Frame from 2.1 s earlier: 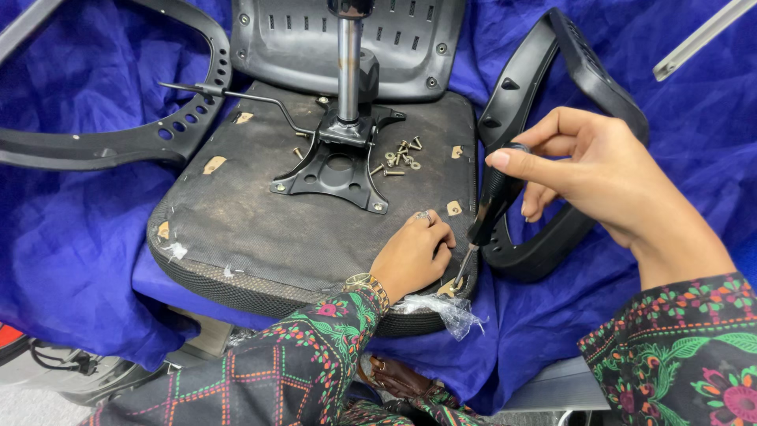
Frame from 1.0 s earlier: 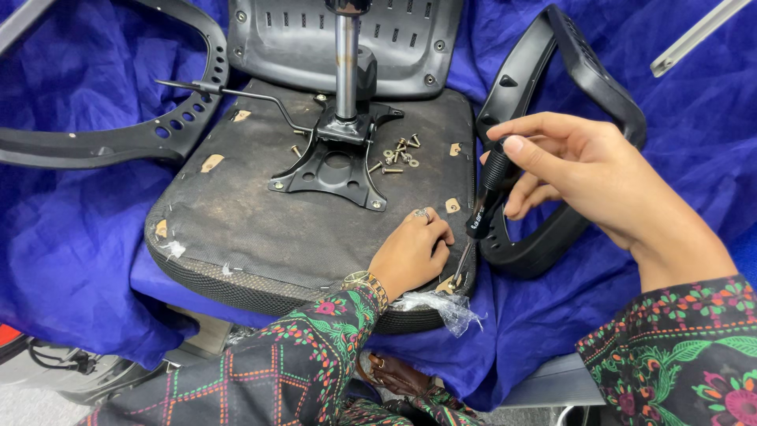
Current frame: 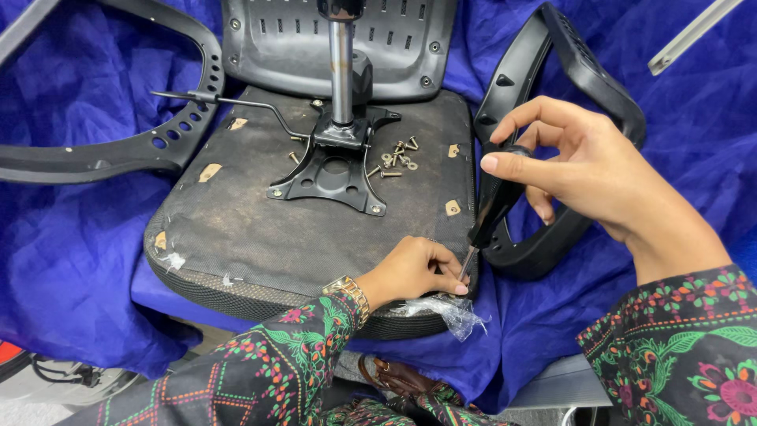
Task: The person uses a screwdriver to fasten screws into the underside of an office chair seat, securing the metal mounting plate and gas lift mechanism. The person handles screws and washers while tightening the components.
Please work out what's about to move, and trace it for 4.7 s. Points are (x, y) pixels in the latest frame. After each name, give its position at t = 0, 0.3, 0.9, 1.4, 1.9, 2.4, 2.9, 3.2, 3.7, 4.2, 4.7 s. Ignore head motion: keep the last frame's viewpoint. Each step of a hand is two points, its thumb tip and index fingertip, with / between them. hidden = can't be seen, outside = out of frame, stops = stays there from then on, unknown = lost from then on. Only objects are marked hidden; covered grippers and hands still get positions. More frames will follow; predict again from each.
black-handled screwdriver: (491, 207) (494, 205) (494, 206) (476, 201) (491, 204) (494, 207) (483, 199) (488, 206) (490, 207) (491, 197) (505, 213)
left hand: (463, 291)/(461, 279) (466, 287)/(457, 277) (466, 283)/(460, 275) (444, 280)/(459, 277) (435, 234)/(439, 241) (441, 237)/(439, 237) (440, 234)/(437, 230) (438, 231)/(435, 227) (438, 229)/(434, 227) (437, 229)/(434, 227) (432, 231)/(442, 233)
right hand: (488, 162)/(495, 150) (501, 152)/(495, 157) (493, 157)/(519, 162) (500, 146)/(474, 142) (503, 160)/(494, 152) (503, 155)/(512, 148) (506, 155)/(509, 147) (503, 152)/(501, 150) (495, 165)/(514, 152) (521, 155)/(496, 139) (512, 169)/(546, 165)

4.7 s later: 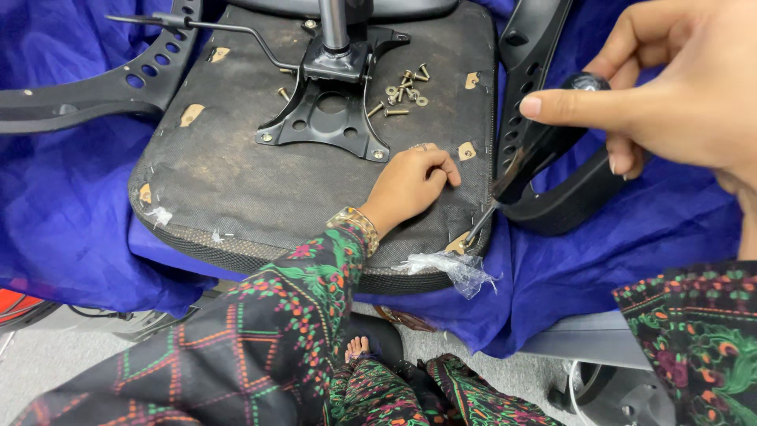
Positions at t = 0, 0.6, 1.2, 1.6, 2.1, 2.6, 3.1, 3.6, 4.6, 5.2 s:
black-handled screwdriver: (535, 156) (509, 147) (519, 153) (510, 140) (520, 149) (498, 155) (506, 157) (500, 160) (524, 146) (515, 173)
left hand: (445, 174)/(456, 177) (486, 231)/(492, 224) (459, 166)/(475, 168) (428, 159)/(430, 170) stops
right hand: (550, 98)/(597, 92) (551, 88)/(523, 70) (536, 101)/(552, 84) (542, 81)/(521, 66) (514, 102)/(547, 81) (540, 113)/(509, 91) (525, 126)/(524, 101) (524, 40)/(529, 62) (604, 41)/(541, 76) (578, 47)/(545, 101)

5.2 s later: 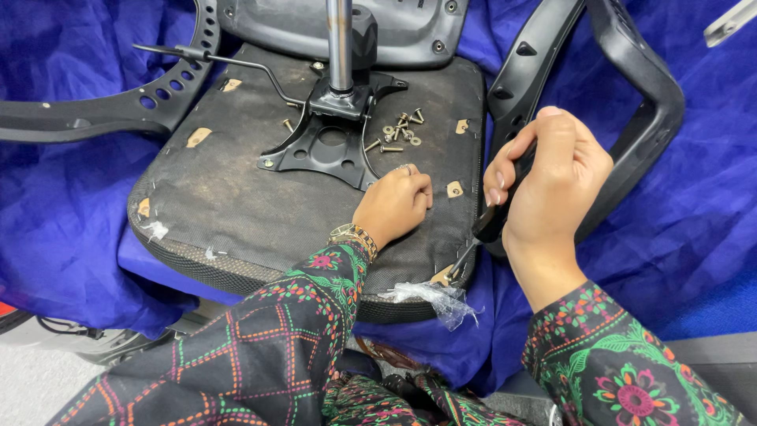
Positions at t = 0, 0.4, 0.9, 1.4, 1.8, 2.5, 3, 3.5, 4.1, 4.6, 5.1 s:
black-handled screwdriver: (497, 213) (492, 189) (486, 209) (501, 211) (478, 185) (469, 191) (468, 193) (475, 193) (475, 185) (545, 128) (475, 160)
left hand: (421, 193)/(422, 202) (420, 193)/(421, 202) (421, 193)/(422, 202) (418, 192)/(420, 201) (435, 209)/(445, 209) (461, 247)/(448, 234) (457, 256)/(480, 247) (460, 260)/(478, 248) (461, 252)/(485, 235) (400, 177)/(415, 162) (381, 175)/(398, 162)
right hand: (550, 112)/(523, 153) (534, 110)/(501, 137) (503, 101)/(517, 165) (554, 92)/(537, 143) (493, 129)/(471, 113) (483, 143)/(468, 115) (469, 143)/(468, 118) (470, 133)/(505, 131) (468, 144)/(480, 110) (577, 76)/(603, 46) (445, 125)/(463, 82)

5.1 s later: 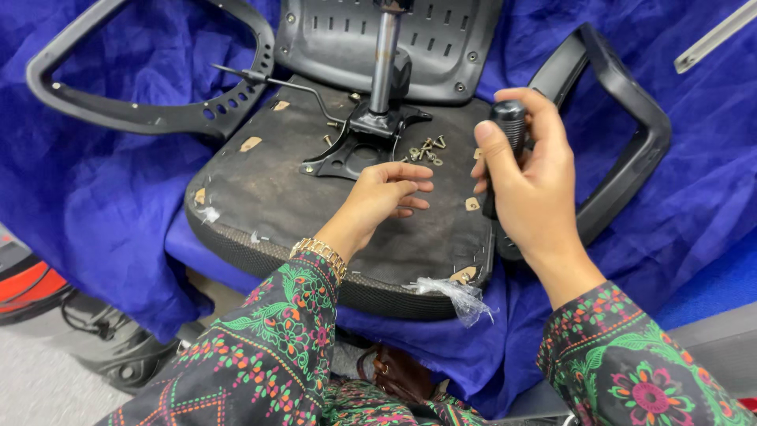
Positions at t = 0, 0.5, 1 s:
black-handled screwdriver: (502, 160) (411, 215) (393, 206)
left hand: (414, 183)/(428, 175) (377, 185)/(387, 181) (372, 176)/(378, 175)
right hand: (482, 131)/(495, 104) (402, 223)/(402, 199) (373, 212)/(381, 188)

